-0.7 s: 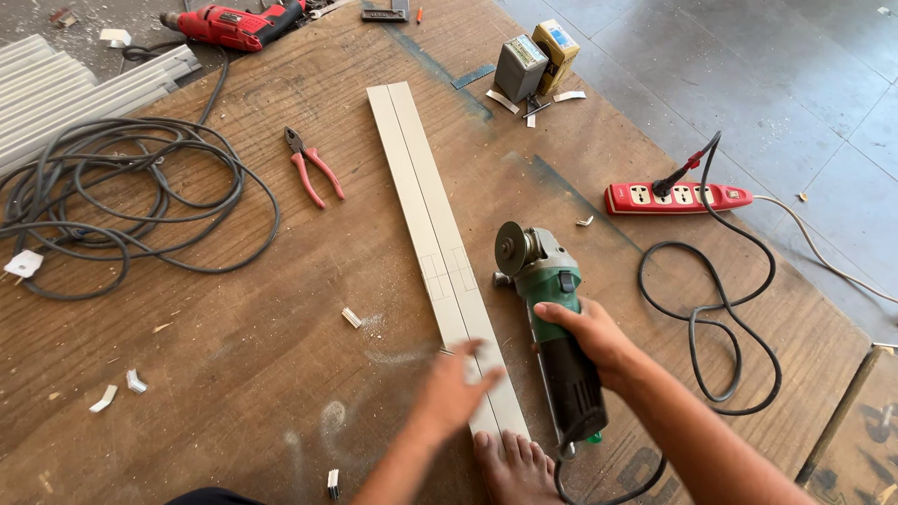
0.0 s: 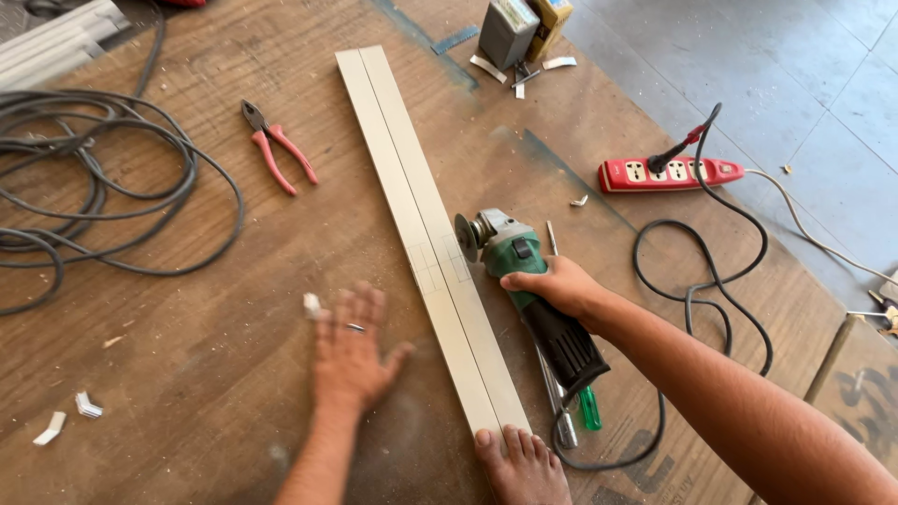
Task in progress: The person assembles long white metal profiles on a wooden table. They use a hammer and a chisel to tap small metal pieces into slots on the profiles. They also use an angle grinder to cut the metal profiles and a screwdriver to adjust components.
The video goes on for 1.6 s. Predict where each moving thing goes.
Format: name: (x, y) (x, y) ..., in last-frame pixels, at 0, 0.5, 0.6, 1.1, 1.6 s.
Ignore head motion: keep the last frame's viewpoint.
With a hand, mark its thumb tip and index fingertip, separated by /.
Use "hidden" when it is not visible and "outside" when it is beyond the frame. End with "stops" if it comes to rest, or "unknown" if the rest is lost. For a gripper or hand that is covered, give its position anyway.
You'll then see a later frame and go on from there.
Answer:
small white profile offcut: (312, 304) (293, 299) stops
left hand: (411, 350)/(378, 293) (392, 331)/(348, 281) stops

